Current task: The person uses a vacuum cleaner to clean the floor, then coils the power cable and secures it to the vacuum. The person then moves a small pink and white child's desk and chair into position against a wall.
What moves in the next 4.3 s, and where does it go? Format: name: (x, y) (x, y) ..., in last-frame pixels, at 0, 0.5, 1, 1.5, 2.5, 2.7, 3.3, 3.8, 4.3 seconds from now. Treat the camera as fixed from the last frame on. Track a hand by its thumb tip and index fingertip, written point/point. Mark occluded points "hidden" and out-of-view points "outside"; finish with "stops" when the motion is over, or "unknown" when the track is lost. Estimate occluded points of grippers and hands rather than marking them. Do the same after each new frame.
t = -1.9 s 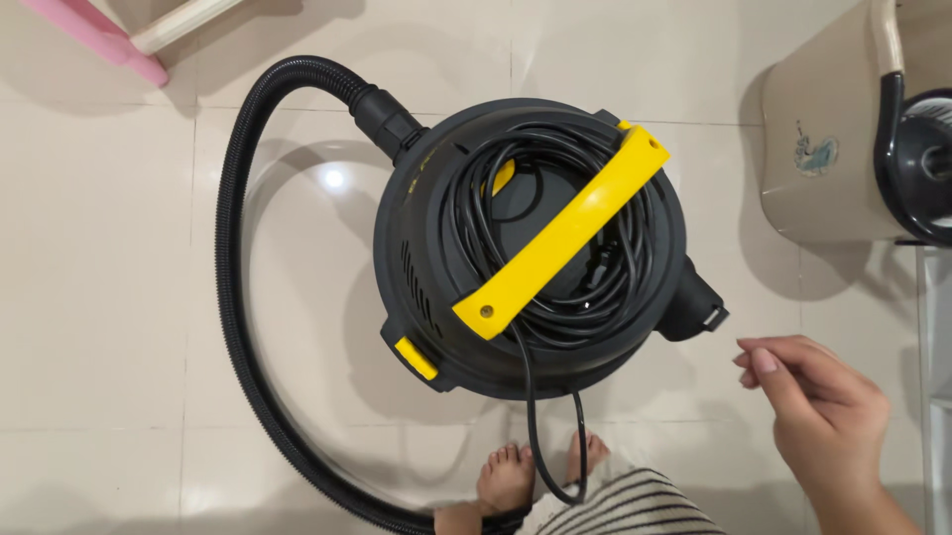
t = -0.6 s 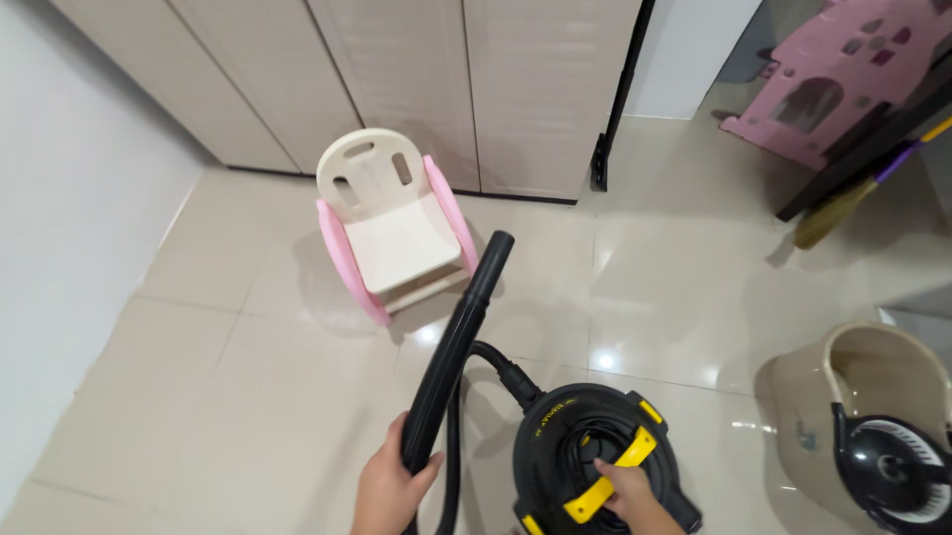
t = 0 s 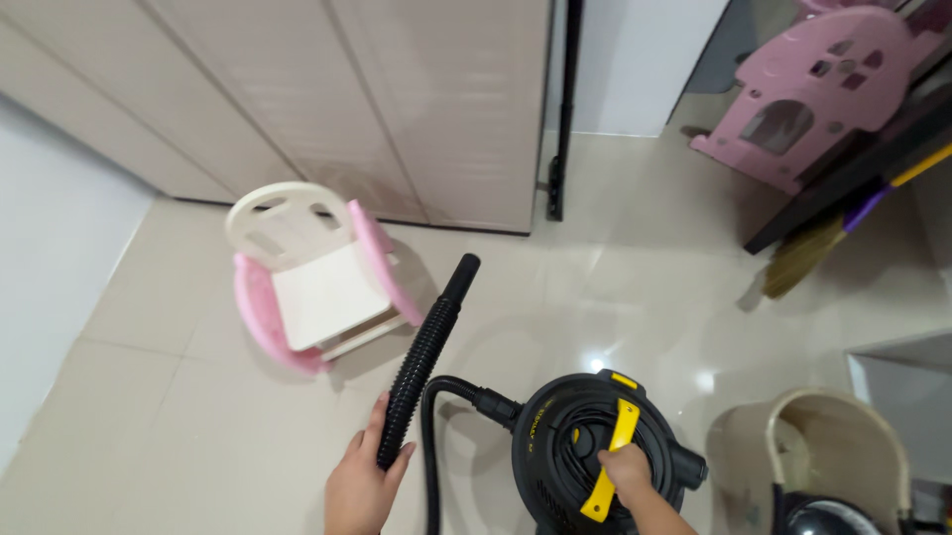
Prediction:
black and yellow vacuum cleaner with hose: (598, 455) (671, 323) (665, 202) (650, 127) (646, 63) (637, 52) outside (642, 12) outside
black vacuum wand with floor nozzle: (567, 97) (567, 97) (567, 97) (567, 97) (567, 97) (567, 97) (567, 97) (567, 97) (476, 82)
left hand: (413, 448)/(381, 389) (530, 319)/(503, 266) (568, 236)/(547, 194) (604, 192)/(572, 161) (635, 138)/(597, 115) (630, 129)/(589, 108) (649, 58)/(601, 44) outside (584, 29)/(547, 32)
right hand: (596, 450)/(603, 458) (661, 325)/(672, 326) (672, 225)/(678, 216) (650, 155)/(645, 147) (638, 98)/(628, 99) (625, 92)/(616, 93) (625, 107)/(623, 104) (720, 113)/(714, 106) (654, 12)/(653, 22)

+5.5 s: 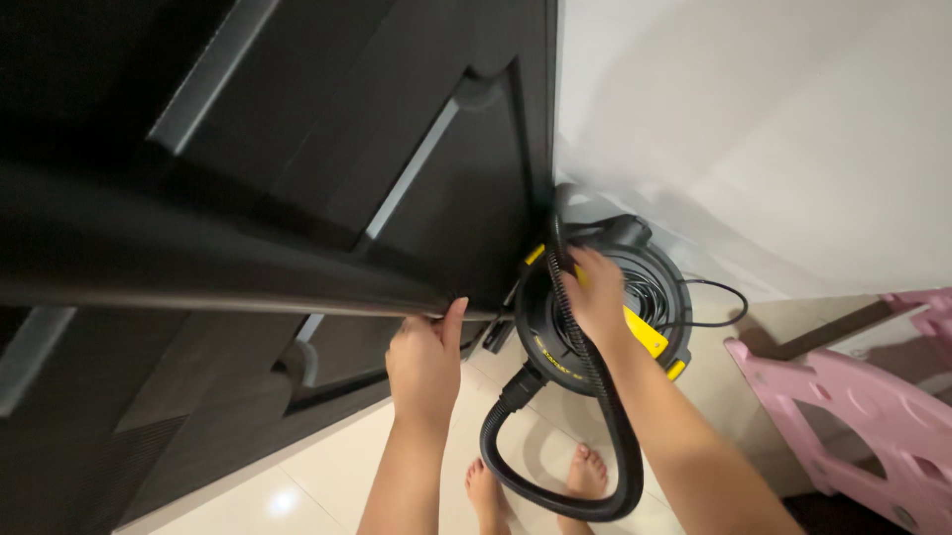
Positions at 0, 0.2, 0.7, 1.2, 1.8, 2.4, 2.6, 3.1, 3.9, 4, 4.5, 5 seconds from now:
black vacuum wand with floor nozzle: (335, 282) (332, 277) (316, 250) (314, 272) (326, 273) (365, 302) (365, 302) hidden hidden hidden hidden hidden
left hand: (462, 303)/(440, 341) (462, 301)/(441, 331) (465, 301)/(443, 305) (472, 313)/(441, 314) (480, 337)/(435, 316) (446, 460)/(448, 437) outside outside outside outside outside outside
right hand: (571, 283)/(577, 260) (629, 428)/(647, 397) (548, 354)/(572, 335) (547, 406)/(574, 380) (663, 398)/(672, 377) (652, 457)/(673, 439) outside outside outside outside outside outside

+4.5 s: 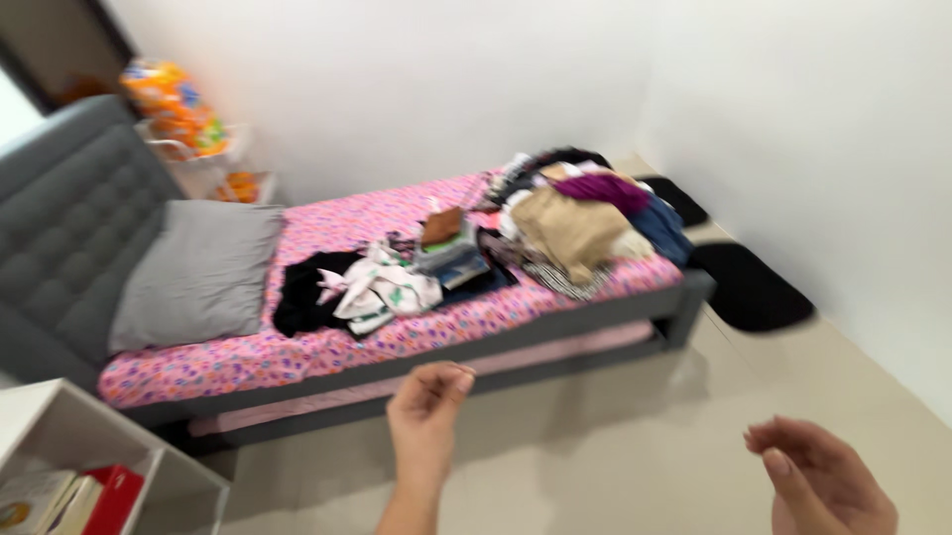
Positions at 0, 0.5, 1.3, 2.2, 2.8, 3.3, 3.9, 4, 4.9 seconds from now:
left hand: (462, 382)/(456, 377) (493, 374)/(477, 371) (470, 501)/(450, 497) outside outside outside outside outside outside
right hand: (773, 457)/(782, 436) (640, 346)/(648, 319) (568, 348)/(562, 327) (368, 351)/(362, 342) (238, 307)/(223, 299) (151, 293)/(141, 286) (93, 282)/(92, 280) (95, 284)/(95, 281) (43, 291)/(38, 269)

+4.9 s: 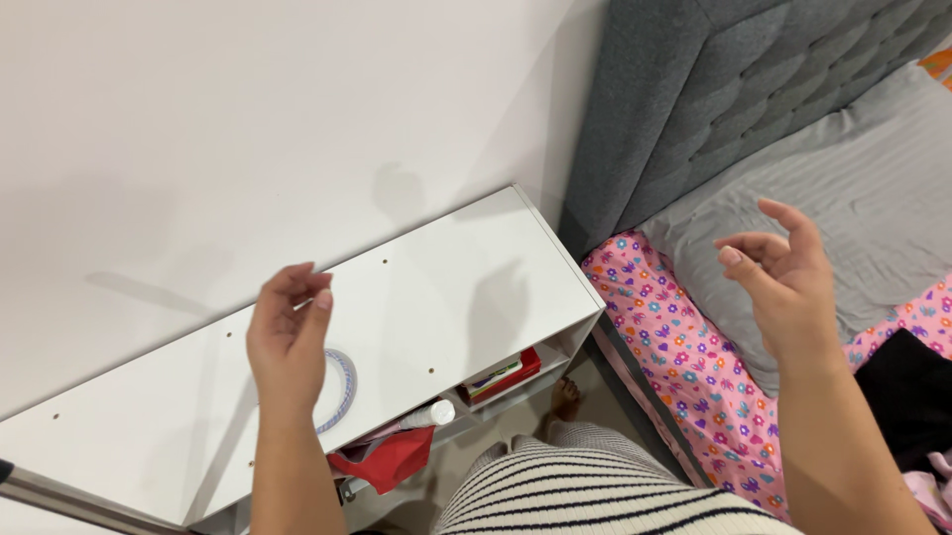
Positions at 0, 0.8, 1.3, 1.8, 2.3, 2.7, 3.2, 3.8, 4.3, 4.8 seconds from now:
left hand: (327, 295)/(314, 268) (489, 284)/(490, 263) (650, 425)/(648, 407) outside outside unknown
right hand: (728, 258)/(760, 207) (835, 377)/(859, 344) outside outside outside outside unknown

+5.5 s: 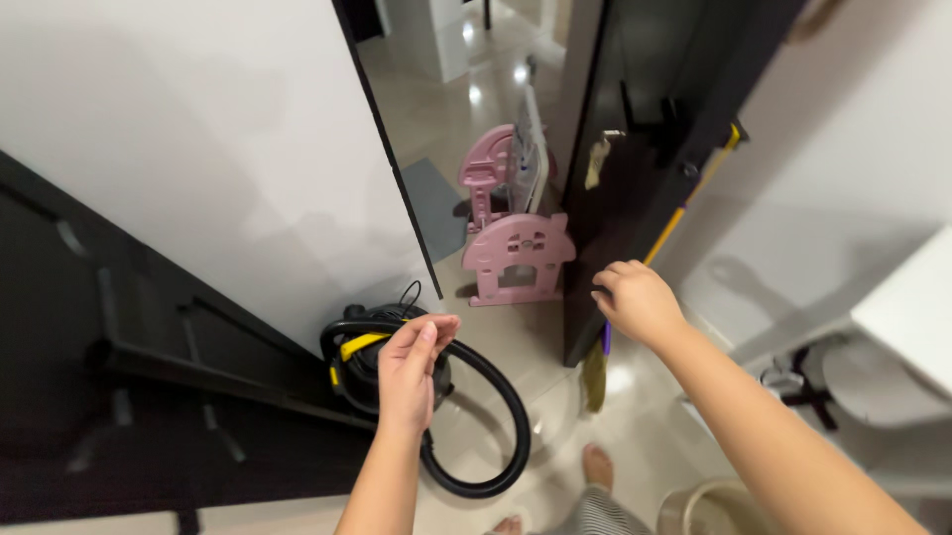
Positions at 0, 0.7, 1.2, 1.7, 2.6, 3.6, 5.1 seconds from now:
pink and white child's easel desk: (513, 223) (513, 223) (513, 223) (521, 215) (521, 226) (579, 330) (636, 481)
white towel with blue stripe: (528, 141) (528, 141) (528, 141) (531, 135) (530, 153) (601, 283) (700, 490)
dark wooden door: (654, 149) (685, 124) (662, 192) stops
left hand: (426, 329)/(443, 324) (434, 326)/(446, 320) (394, 324)/(402, 318) (406, 366)/(409, 362) (414, 385)/(416, 382) outside outside
right hand: (600, 297)/(601, 287) (625, 277)/(629, 266) (558, 269)/(560, 263) (543, 191)/(559, 192) (557, 210)/(563, 209) (657, 350)/(657, 341) outside

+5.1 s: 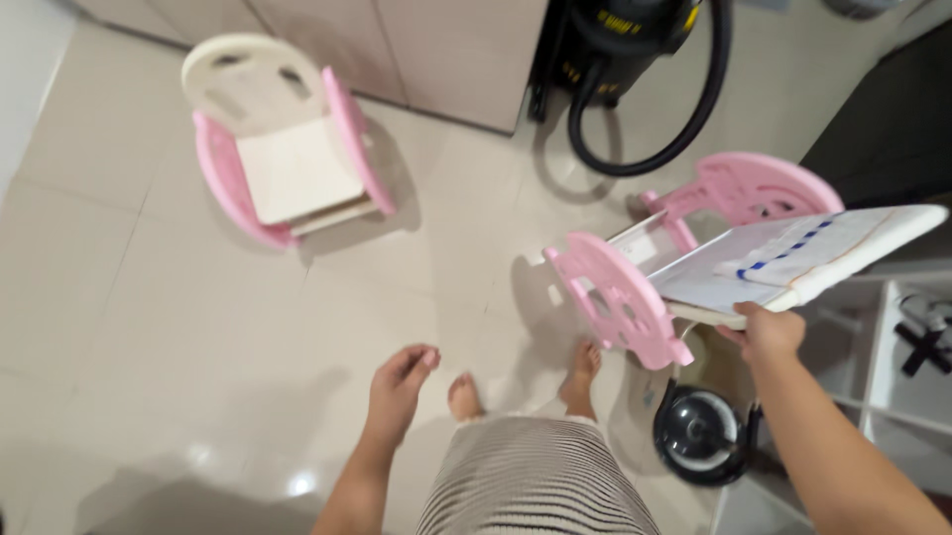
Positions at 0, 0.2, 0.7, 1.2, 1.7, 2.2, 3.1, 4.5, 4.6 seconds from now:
pink and white child's easel desk: (699, 267) (665, 301) (637, 369) (634, 417) (702, 448) (692, 446) (646, 421) (669, 437) (672, 441)
white towel with blue stripe: (826, 248) (778, 281) (725, 364) (706, 426) (760, 466) (739, 455) (729, 455) (723, 458) (724, 462)
left hand: (431, 355)/(435, 353) (410, 353)/(415, 349) (467, 391)/(469, 386) (548, 458)/(545, 447) (658, 482)/(638, 434) (646, 482)/(626, 432) (699, 354)/(704, 319) (680, 339)/(722, 336) (713, 337)/(720, 341)
right hand: (739, 306)/(749, 298) (718, 350)/(729, 341) (701, 465)/(710, 450) (654, 514)/(670, 500) (623, 501)/(628, 490) (620, 467)/(620, 454) (702, 524)/(686, 495) (599, 509)/(626, 513) (596, 508)/(628, 508)

